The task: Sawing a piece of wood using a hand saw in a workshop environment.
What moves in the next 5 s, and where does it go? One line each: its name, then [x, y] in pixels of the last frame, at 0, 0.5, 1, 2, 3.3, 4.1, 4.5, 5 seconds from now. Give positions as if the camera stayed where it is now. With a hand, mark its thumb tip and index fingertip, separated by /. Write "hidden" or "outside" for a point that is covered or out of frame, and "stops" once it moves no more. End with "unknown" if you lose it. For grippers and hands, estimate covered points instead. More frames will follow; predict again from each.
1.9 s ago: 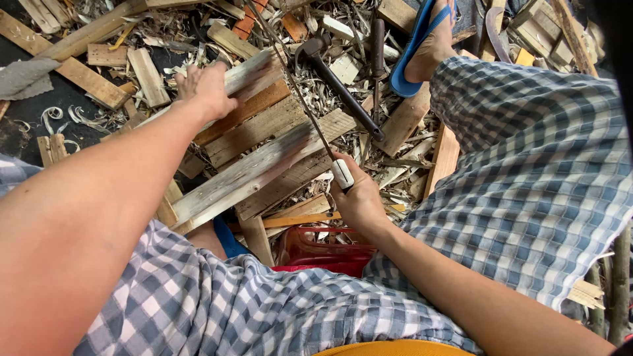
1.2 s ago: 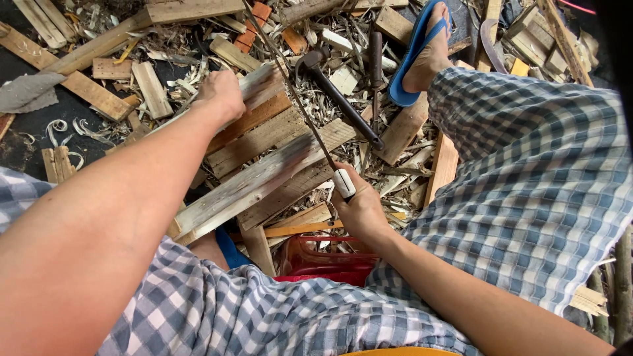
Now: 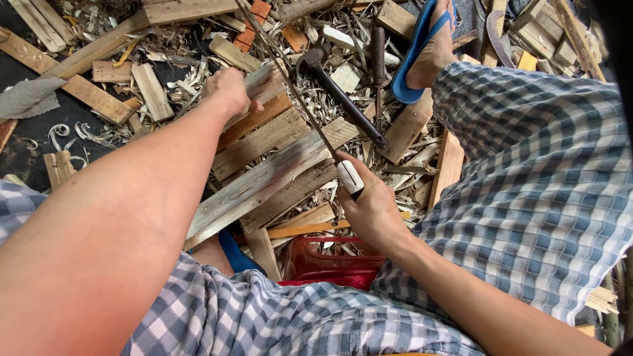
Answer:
hand saw with white handle: [315, 123] [311, 117] [308, 113] [307, 110] [302, 106] [312, 127] [307, 121] [302, 112]
right hand: [350, 195]/[341, 155] [345, 191]/[339, 159] [338, 182]/[333, 151] [331, 179]/[334, 147] [327, 171]/[322, 145] [346, 204]/[339, 169] [335, 199]/[329, 163] [325, 194]/[322, 159]

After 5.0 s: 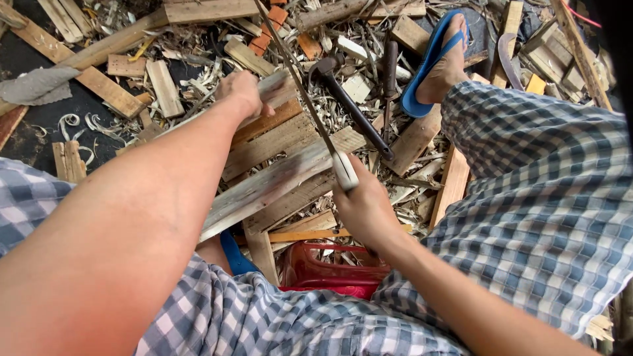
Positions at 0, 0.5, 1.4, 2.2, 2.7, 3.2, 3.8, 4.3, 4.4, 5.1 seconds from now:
hand saw with white handle: [315, 117] [314, 116] [304, 103] [319, 129] [324, 136] [323, 136] [303, 90] [297, 81] [306, 98] [323, 126]
right hand: [333, 198]/[331, 164] [337, 193]/[334, 156] [322, 176]/[319, 142] [343, 210]/[339, 172] [345, 211]/[340, 177] [354, 217]/[345, 177] [319, 166]/[316, 133] [314, 154]/[328, 111] [321, 175]/[318, 140] [351, 207]/[349, 168]

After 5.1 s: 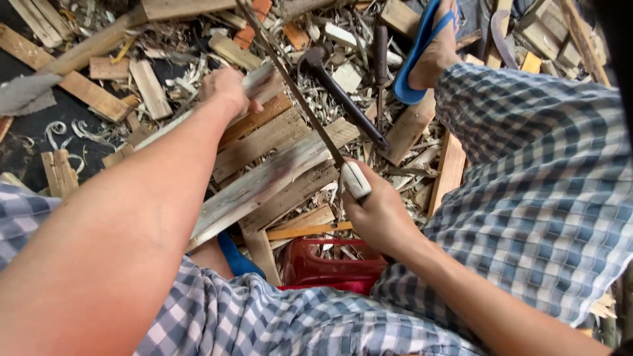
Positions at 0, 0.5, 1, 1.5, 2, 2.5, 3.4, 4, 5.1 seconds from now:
hand saw with white handle: [315, 122] [316, 125] [316, 130] [312, 131] [310, 139] stops
left hand: [233, 84]/[240, 79] [236, 86]/[244, 83] [234, 87]/[232, 86] [238, 91]/[232, 84] [237, 92]/[237, 87] [239, 89]/[232, 80] [252, 93]/[235, 83] [241, 88]/[232, 78] [242, 88]/[230, 80]
right hand: [348, 204]/[344, 164] [347, 208]/[340, 166] [353, 205]/[345, 167] [346, 208]/[336, 170] [334, 216]/[337, 200] [333, 218]/[333, 204] [335, 217]/[336, 202] stops

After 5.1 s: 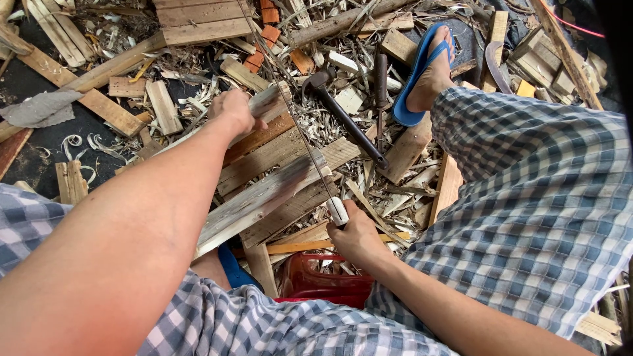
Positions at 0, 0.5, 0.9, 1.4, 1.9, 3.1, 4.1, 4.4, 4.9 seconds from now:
hand saw with white handle: [309, 149] [308, 150] [307, 150] [307, 149] [308, 150] [310, 147] [311, 123] [317, 123] [308, 129]
left hand: [245, 104]/[235, 96] [252, 106]/[244, 100] [243, 103]/[236, 95] [244, 103]/[235, 94] [245, 105]/[238, 97] [252, 99]/[247, 102] [232, 97]/[241, 102] [238, 106]/[244, 110] [242, 105]/[244, 101]
right hand: [332, 229]/[335, 210] [333, 229]/[335, 211] [333, 229]/[336, 211] [333, 229]/[335, 212] [336, 228]/[337, 213] [336, 223]/[333, 207] [336, 205]/[328, 200] [340, 203]/[338, 194] [337, 198]/[340, 172]

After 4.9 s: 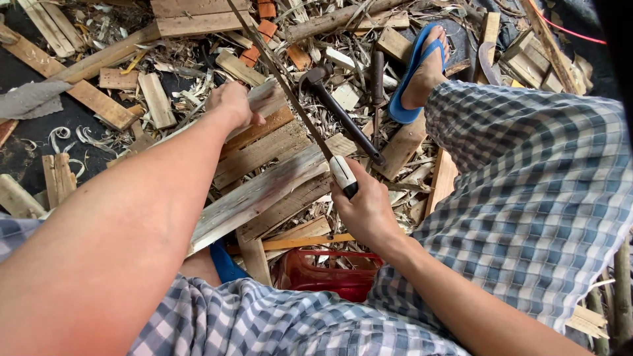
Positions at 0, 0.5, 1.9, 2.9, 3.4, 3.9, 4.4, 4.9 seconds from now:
hand saw with white handle: [308, 121] [309, 126] [311, 125] [320, 140] [312, 131] [314, 137] [311, 129] [314, 135]
left hand: [240, 98]/[242, 95] [258, 93]/[242, 96] [239, 99]/[237, 97] [239, 91]/[247, 103] [230, 98]/[233, 97] [247, 119]/[234, 102] [231, 89]/[233, 92] [250, 119]/[247, 110]
right hand: [337, 189]/[339, 163] [340, 196]/[338, 166] [342, 199]/[337, 159] [349, 209]/[342, 177] [339, 197]/[333, 172] [344, 204]/[335, 175] [334, 201]/[333, 169] [338, 204]/[336, 167]

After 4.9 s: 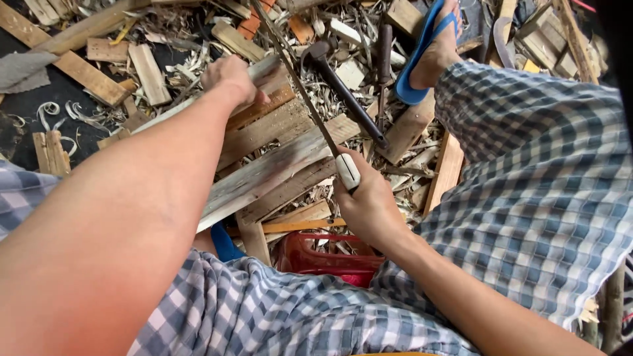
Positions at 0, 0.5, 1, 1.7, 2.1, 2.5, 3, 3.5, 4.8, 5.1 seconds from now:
hand saw with white handle: [315, 115] [317, 108] [315, 113] [307, 99] [310, 110] [304, 105] [313, 110] [319, 117] [284, 61] [300, 89]
left hand: [247, 98]/[243, 89] [271, 105]/[231, 94] [266, 100]/[239, 84] [262, 99]/[240, 87] [231, 77]/[227, 71] [243, 89]/[234, 83] [236, 95]/[236, 84] [244, 95]/[237, 80] [258, 99]/[239, 93] [252, 102]/[232, 86]
right hand: [338, 187]/[337, 149] [332, 177]/[331, 138] [340, 190]/[335, 151] [325, 170]/[321, 135] [333, 182]/[329, 140] [328, 176]/[323, 134] [340, 182]/[334, 145] [348, 193]/[339, 155] [307, 132]/[303, 102] [327, 160]/[316, 119]

